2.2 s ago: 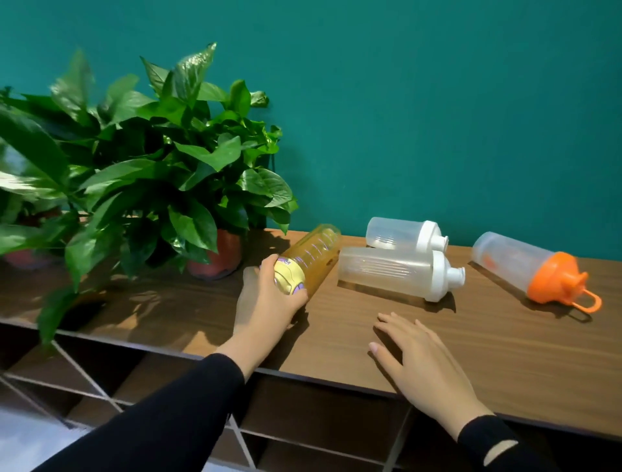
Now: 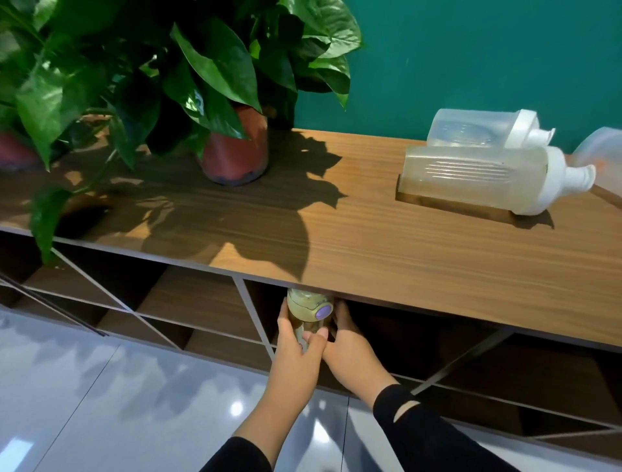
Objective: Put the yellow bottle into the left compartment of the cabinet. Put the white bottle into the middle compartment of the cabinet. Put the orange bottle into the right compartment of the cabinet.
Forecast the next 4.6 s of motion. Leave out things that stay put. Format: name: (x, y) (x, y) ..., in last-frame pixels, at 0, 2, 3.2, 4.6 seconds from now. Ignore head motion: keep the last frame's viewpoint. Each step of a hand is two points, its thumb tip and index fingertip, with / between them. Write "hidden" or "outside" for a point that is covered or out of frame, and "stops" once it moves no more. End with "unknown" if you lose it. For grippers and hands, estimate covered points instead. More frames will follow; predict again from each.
tall white-lidded shaker bottle: (491, 179) hidden (400, 337) (400, 337)
orange-lidded shaker bottle: (603, 161) (603, 161) (603, 161) outside

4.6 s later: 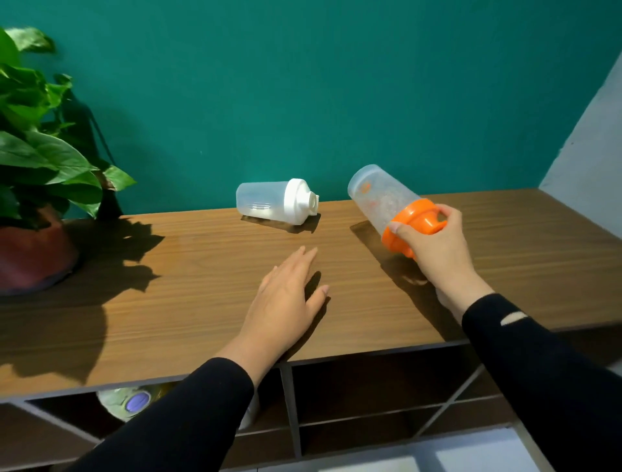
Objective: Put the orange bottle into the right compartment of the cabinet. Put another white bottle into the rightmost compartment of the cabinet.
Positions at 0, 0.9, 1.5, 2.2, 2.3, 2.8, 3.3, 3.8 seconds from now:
orange-lidded shaker bottle: (396, 211) outside (357, 406) (338, 378) stops
left hand: (329, 285)/(316, 244) outside/(321, 435) (358, 428)/(343, 379) (338, 379)/(321, 361) (339, 378)/(320, 361) (331, 412)/(343, 419) (294, 228)/(280, 187) (302, 227)/(289, 183)
right hand: (391, 225)/(431, 201) outside/(333, 452) (336, 446)/(368, 386) (340, 404)/(349, 383) (338, 404)/(352, 374) (342, 404)/(360, 432) (331, 269)/(337, 248) (330, 263)/(338, 247)

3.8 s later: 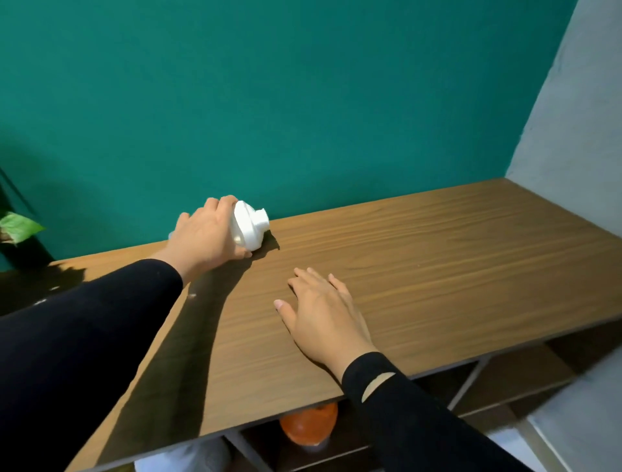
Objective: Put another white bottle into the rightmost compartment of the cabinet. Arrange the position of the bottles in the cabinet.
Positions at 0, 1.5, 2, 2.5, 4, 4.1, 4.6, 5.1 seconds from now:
orange-lidded shaker bottle: (309, 426) (309, 426) (309, 426) (309, 426) (315, 415) stops
short white-lidded shaker bottle: (233, 227) (390, 404) (388, 400) (393, 396) stops
left hand: (252, 253)/(233, 206) (366, 404)/(369, 392) (368, 402)/(373, 402) (379, 398)/(381, 396) (306, 452)/(294, 410) (309, 459)/(302, 430) outside outside/(154, 455)
right hand: (279, 294)/(291, 272) (403, 404)/(411, 397) (405, 404)/(420, 403) (422, 403)/(422, 400) (342, 443)/(336, 418) (346, 449)/(343, 446) outside outside/(209, 439)

